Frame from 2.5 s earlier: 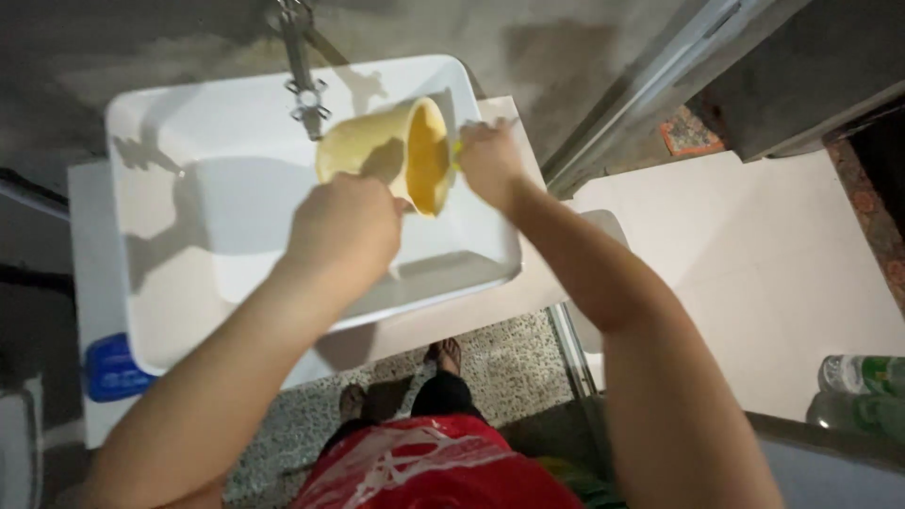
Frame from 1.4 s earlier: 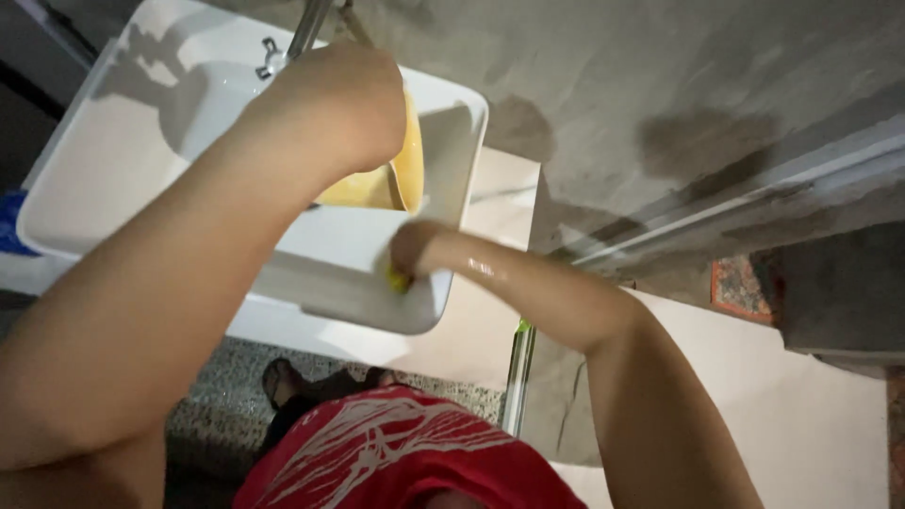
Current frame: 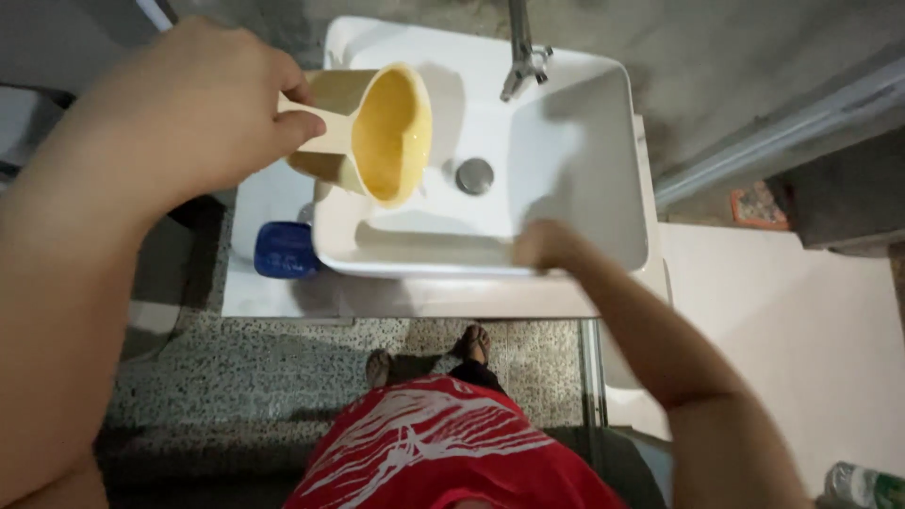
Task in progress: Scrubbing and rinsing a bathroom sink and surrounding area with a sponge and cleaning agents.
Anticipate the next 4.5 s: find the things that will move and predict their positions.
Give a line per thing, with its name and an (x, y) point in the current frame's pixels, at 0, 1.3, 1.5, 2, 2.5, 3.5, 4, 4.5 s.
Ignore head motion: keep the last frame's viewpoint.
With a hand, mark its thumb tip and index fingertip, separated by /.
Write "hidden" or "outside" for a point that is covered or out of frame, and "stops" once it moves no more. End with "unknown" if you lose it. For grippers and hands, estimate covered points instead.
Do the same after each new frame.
yellow plastic water dipper: (371, 134) (266, 200) (336, 146) (311, 103) (252, 84) (361, 86) (344, 107) (351, 101)
yellow and green sponge: hidden (474, 157) (474, 172) (491, 183) (503, 186) hidden hidden (473, 66)
left hand: (302, 119)/(285, 93) (293, 101)/(281, 90) (340, 50)/(317, 38) outside outside (328, 159)/(337, 116) (318, 171)/(314, 128) (335, 167)/(336, 135)
right hand: (506, 257)/(526, 261) (486, 126)/(473, 130) (489, 144)/(472, 144) (510, 165)/(502, 152) (494, 172)/(499, 158) (441, 121)/(454, 116) (456, 74)/(457, 74) (461, 80)/(470, 69)

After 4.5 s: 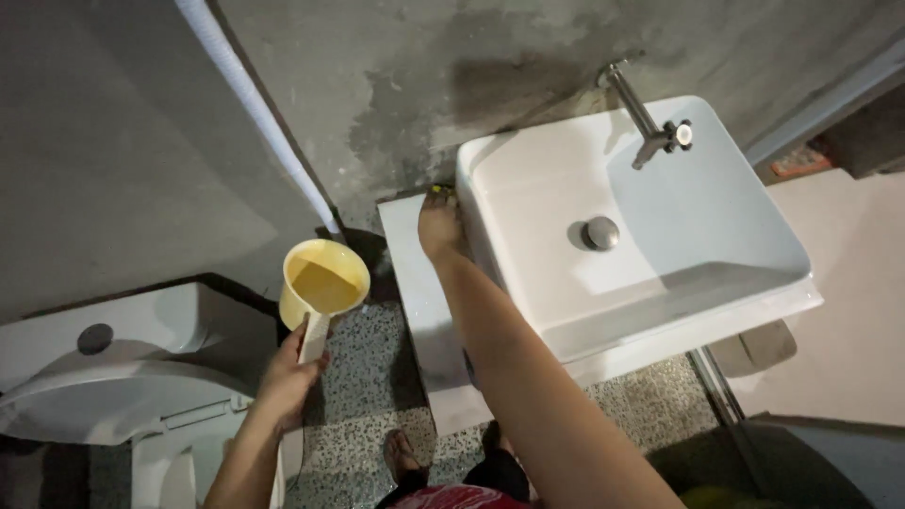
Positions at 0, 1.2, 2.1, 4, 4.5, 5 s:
yellow plastic water dipper: (324, 281) (267, 309) (149, 466) hidden (246, 332) (449, 229)
yellow and green sponge: (438, 191) hidden (311, 236) (468, 317) (502, 246) (466, 205)
blue lidded container: outside outside outside (557, 464) (625, 438) (625, 438)
left hand: (326, 359)/(319, 321) (310, 409)/(279, 366) outside unknown
right hand: (432, 209)/(437, 193) (362, 188)/(360, 192) (279, 243)/(286, 228) (507, 366)/(472, 326) (508, 223)/(492, 222) (480, 186)/(460, 185)

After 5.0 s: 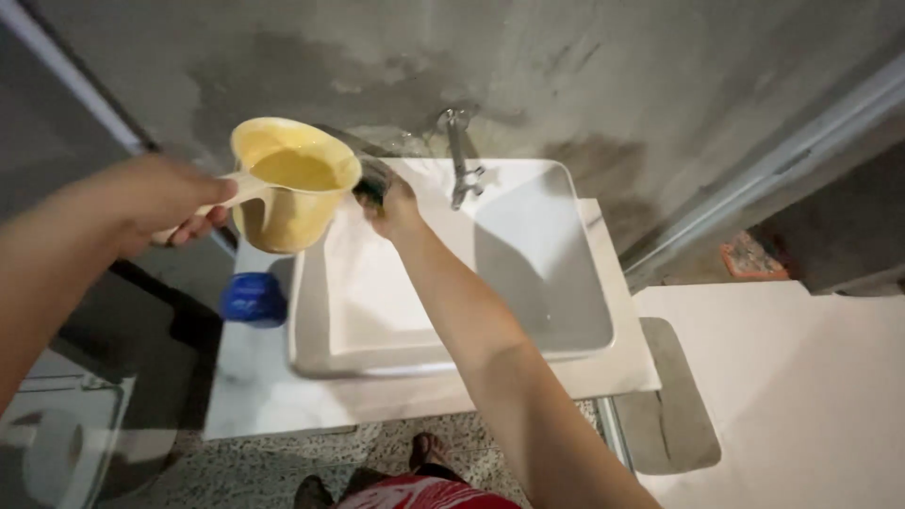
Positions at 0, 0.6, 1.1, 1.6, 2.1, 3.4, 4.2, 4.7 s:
yellow plastic water dipper: (293, 178) (259, 206) (293, 152) (325, 193) (314, 198) (456, 221) (470, 212) (459, 205)
yellow and green sponge: (371, 184) (495, 183) (428, 247) (368, 305) (364, 237) hidden hidden (560, 175)
left hand: (234, 189)/(220, 220) (182, 252)/(173, 290) (216, 192)/(219, 223) (260, 233)/(261, 256) (262, 236)/(245, 259) (428, 258)/(420, 289) (439, 241)/(435, 269) (421, 255)/(421, 287)
right hand: (384, 166)/(366, 164) (495, 204)/(480, 192) (559, 280)/(561, 278) (388, 309)/(376, 300) (374, 204)/(355, 204) (502, 258)/(494, 256) (469, 168)/(477, 186) (557, 184)/(558, 165)

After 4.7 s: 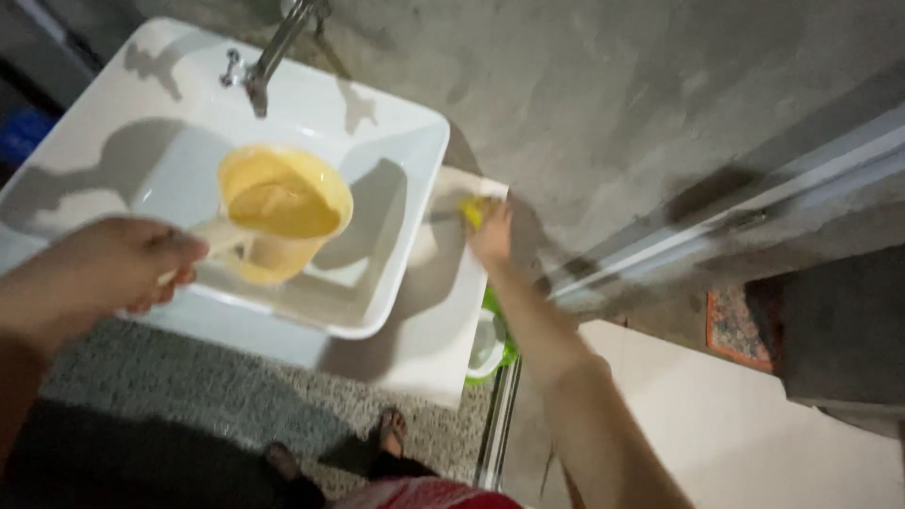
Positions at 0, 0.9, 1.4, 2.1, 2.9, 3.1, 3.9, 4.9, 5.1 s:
yellow plastic water dipper: (284, 206) (202, 266) outside outside outside outside outside outside hidden
yellow and green sponge: (472, 211) (424, 219) (368, 349) (73, 278) outside (50, 215) (91, 156) (135, 104) (164, 109)
left hand: (198, 247)/(180, 283) (156, 238)/(147, 262) (136, 245)/(130, 264) outside outside outside outside outside outside
right hand: (466, 218)/(475, 200) (427, 247)/(429, 216) (386, 372)/(370, 341) (96, 305)/(73, 278) outside/(9, 251) (55, 206)/(68, 213) (107, 130)/(83, 117) (149, 92)/(141, 97) (160, 87)/(168, 106)

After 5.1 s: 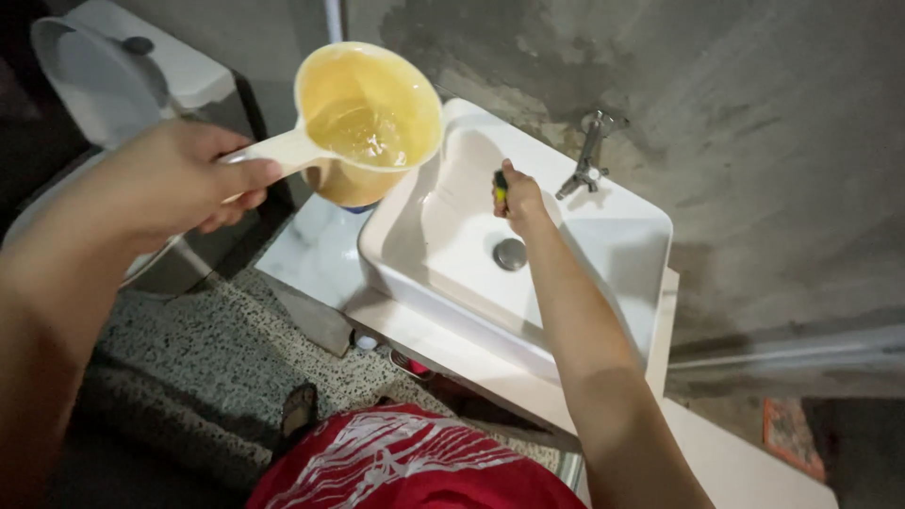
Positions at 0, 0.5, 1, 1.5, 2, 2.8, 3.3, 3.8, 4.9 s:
yellow plastic water dipper: (366, 119) (366, 102) (366, 95) (419, 45) (419, 74) (423, 59) stops
yellow and green sponge: (501, 187) (599, 241) (589, 269) (551, 251) (553, 210) (514, 169) (483, 180) (612, 241) (612, 241)
right hand: (502, 167)/(495, 181) (518, 206)/(517, 204) (495, 264)/(504, 247) (505, 260)/(524, 252) (540, 236)/(521, 221) (513, 202)/(519, 200) (487, 194)/(487, 197) (477, 222)/(477, 220) (554, 273)/(566, 253)

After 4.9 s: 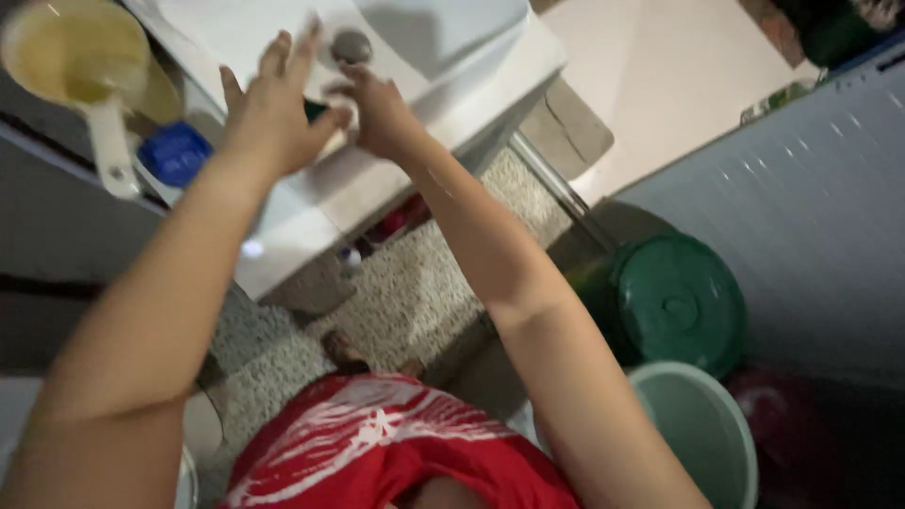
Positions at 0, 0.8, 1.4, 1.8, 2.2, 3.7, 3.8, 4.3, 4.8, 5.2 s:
yellow and green sponge: (315, 110) (315, 110) (315, 110) (315, 110) (315, 110) (315, 110) (315, 110) (259, 219) (281, 199) (267, 192)
white bleach bottle with blue label: (349, 257) (349, 257) (345, 307) (426, 250) (531, 235) outside outside outside (261, 85) (220, 66)
small blue bottle cap: hidden (338, 248) (381, 248) (414, 249) (523, 201) outside outside hidden hidden hidden
left hand: (350, 119)/(318, 36) (392, 260)/(408, 240) (341, 299)/(337, 295) (416, 256)/(410, 247) (526, 218)/(505, 204) outside outside (228, 194)/(220, 202) (282, 224)/(246, 215) (271, 215)/(219, 190)
right hand: (347, 124)/(328, 96) (504, 126)/(521, 93) (539, 141)/(516, 126) (501, 207)/(512, 168) (494, 284)/(544, 207) (394, 63)/outside (395, 59)/outside (433, 67)/outside (318, 124)/(288, 28) (252, 100)/outside

